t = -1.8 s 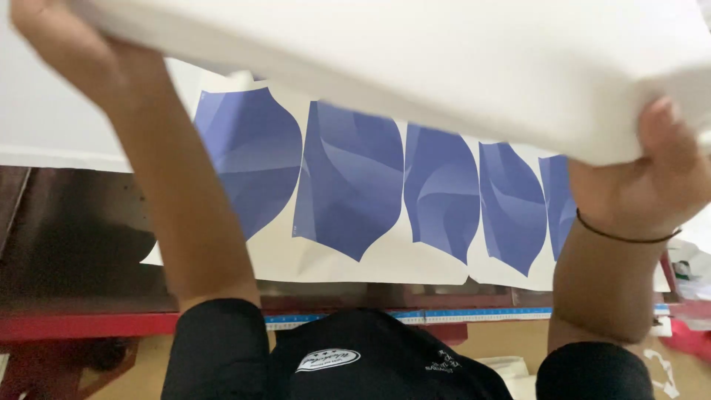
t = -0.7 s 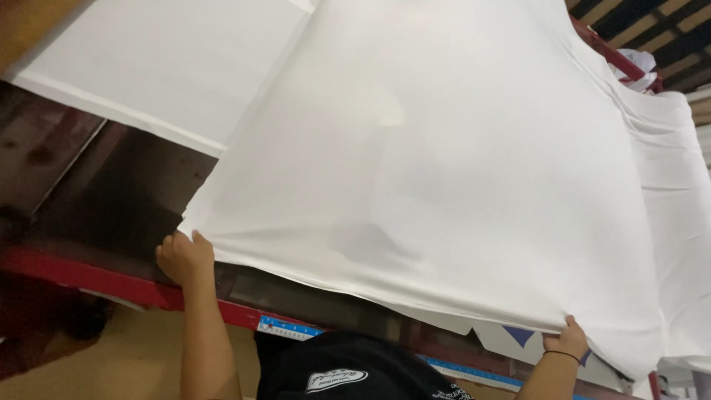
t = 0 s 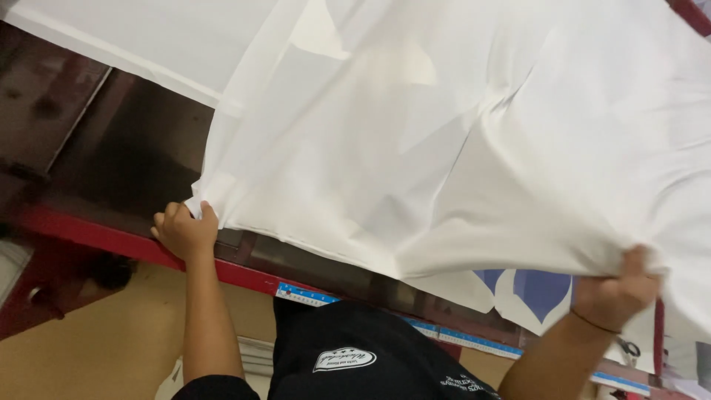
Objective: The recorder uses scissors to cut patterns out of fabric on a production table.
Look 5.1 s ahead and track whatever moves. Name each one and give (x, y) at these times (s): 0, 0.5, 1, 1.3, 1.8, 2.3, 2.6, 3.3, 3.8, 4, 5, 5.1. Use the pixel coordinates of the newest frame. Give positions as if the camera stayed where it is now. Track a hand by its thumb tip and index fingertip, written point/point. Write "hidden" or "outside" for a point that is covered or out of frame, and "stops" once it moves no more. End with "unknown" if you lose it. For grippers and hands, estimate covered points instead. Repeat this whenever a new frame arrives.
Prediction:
white fabric sheet: (444, 139) (453, 153) (455, 152) (435, 149) (420, 166) (453, 190) (493, 201) (515, 234) (522, 224) (547, 242) (535, 249) (581, 269)
left hand: (203, 206)/(196, 211) (220, 205)/(210, 208) (213, 210)/(206, 210) (206, 202)/(198, 206) (193, 203)/(189, 212) (335, 211)/(318, 202) (506, 300)/(501, 278) (493, 298)/(479, 275) (494, 298)/(480, 273) (492, 302)/(473, 280) (476, 294)/(455, 265) (491, 290)/(483, 261)
right hand: (644, 252)/(626, 246) (644, 293)/(635, 286) (578, 291)/(570, 286) (546, 292)/(541, 287) (508, 298)/(510, 303) (502, 303)/(506, 311) (534, 304)/(533, 312) (637, 324)/(640, 328) (665, 328)/(661, 328) outside (670, 362)/(673, 361) (664, 363)/(669, 360)

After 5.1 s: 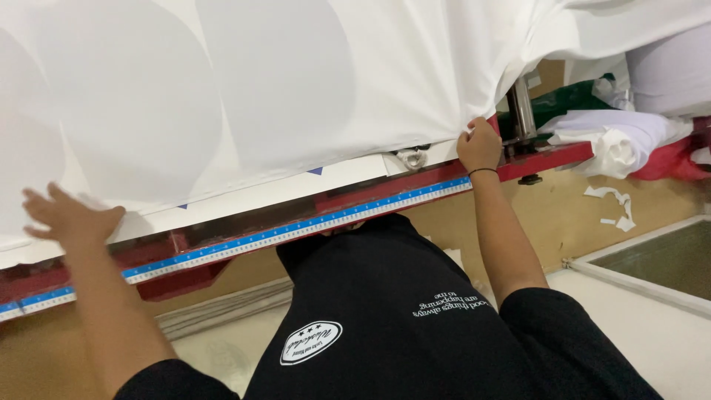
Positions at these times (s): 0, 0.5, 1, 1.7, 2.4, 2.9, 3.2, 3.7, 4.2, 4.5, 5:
white fabric sheet: (211, 94) (217, 143) stops
black scissors with white-wrapped handle: (411, 157) (404, 165) (402, 202) (385, 173) (377, 134) (369, 103) (365, 83) (356, 44) (348, 17) outside outside
left hand: (120, 204)/(43, 185) (341, 144)/(312, 128) (362, 157)/(317, 110) (366, 162)/(317, 112) stops
right hand: (465, 134)/(470, 126) (411, 168)/(411, 154) (409, 224)/(406, 224) (381, 194)/(384, 197) (370, 159)/(375, 162) (360, 124)/(369, 129) (357, 101)/(367, 106) (350, 47)/(357, 58) outside/(345, 18) outside outside

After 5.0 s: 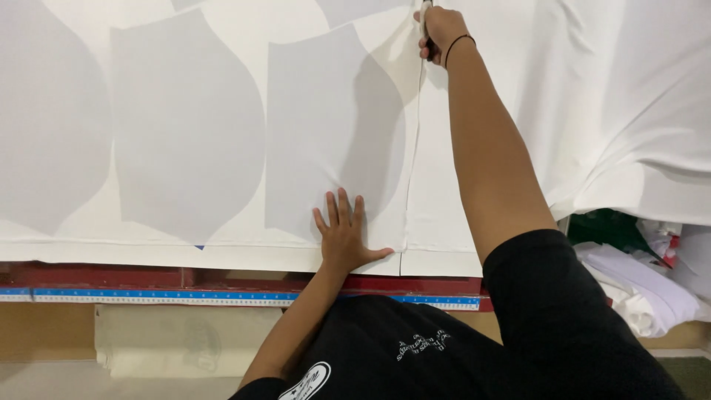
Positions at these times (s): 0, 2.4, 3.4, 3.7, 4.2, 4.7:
white fabric sheet: (211, 122) (211, 122) (225, 55) (225, 66) (219, 101) (66, 99)
paper sheet with blue printed patterns: (211, 258) (211, 258) (229, 239) (231, 230) (256, 248) (168, 253)
black scissors with white-wrapped handle: (427, 16) outside (407, 260) (368, 283) (345, 286) (345, 286)
left hand: (390, 254)/(357, 199) (384, 257)/(358, 216) (362, 195)/(356, 190) (389, 216)/(369, 214) (182, 229)/(167, 230) outside
right hand: (423, 10)/(418, 29) outside (446, 268)/(437, 253) (389, 273)/(379, 257) (399, 262)/(398, 250) (424, 216)/(442, 229)

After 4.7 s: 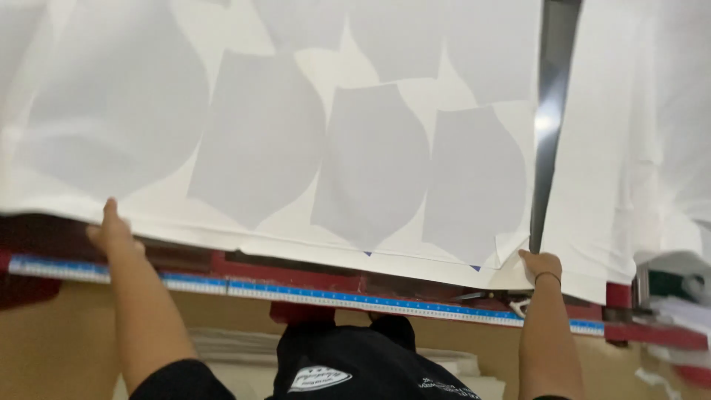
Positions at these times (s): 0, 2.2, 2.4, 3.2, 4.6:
white fabric sheet: (289, 122) outside outside outside (575, 32)
paper sheet with blue printed patterns: (322, 258) outside outside hidden hidden
long white fabric from roll: (650, 144) (650, 144) (650, 144) (650, 144) outside
plain white paper end: (583, 283) (583, 283) (583, 283) (583, 283) (657, 200)
left hand: (115, 200)/(92, 228) outside unknown
right hand: (521, 249)/(535, 264) (61, 339)/(45, 324) (79, 325)/(51, 299) (443, 171)/(461, 160) (697, 215)/(692, 218)

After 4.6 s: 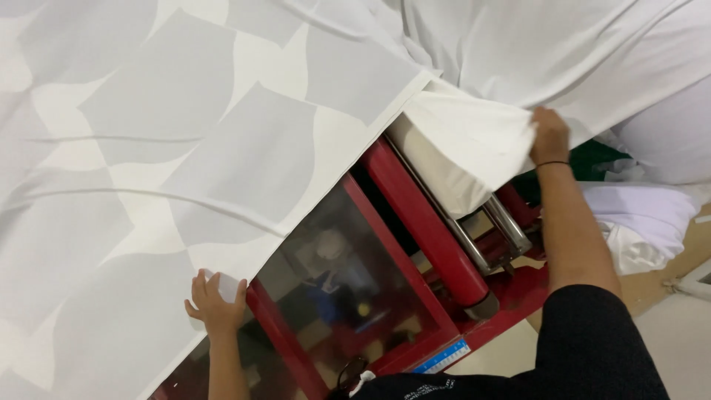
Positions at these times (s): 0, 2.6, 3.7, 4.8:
white fabric sheet: (167, 144) (195, 223) stops
black scissors with white-wrapped handle: (351, 380) (351, 380) (322, 388) outside
long white fabric from roll: (555, 56) (549, 120) (549, 120) hidden
plain white paper end: (478, 139) (493, 177) hidden hidden
left hand: (246, 281)/(217, 272) outside outside outside
right hand: (536, 114)/(534, 119) (484, 166)/(484, 171) outside/(312, 392) outside

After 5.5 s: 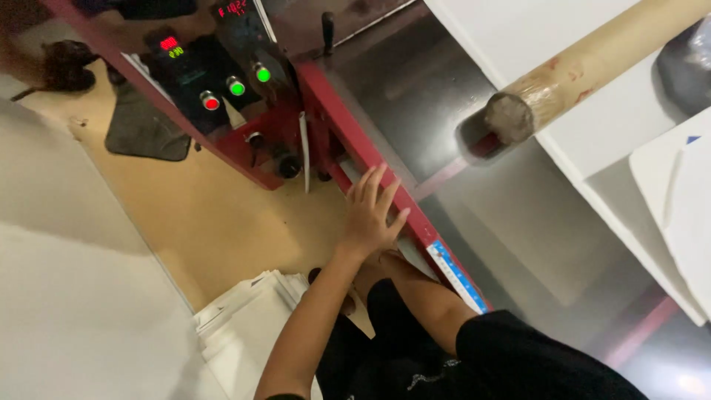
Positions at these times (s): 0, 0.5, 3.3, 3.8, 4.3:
left hand: (407, 210)/(397, 179) (366, 227)/(361, 205) (401, 120)/(411, 112) (421, 102)/(420, 86) (426, 136)/(424, 125)
right hand: (383, 236)/(380, 225) (353, 194)/(357, 193) unknown

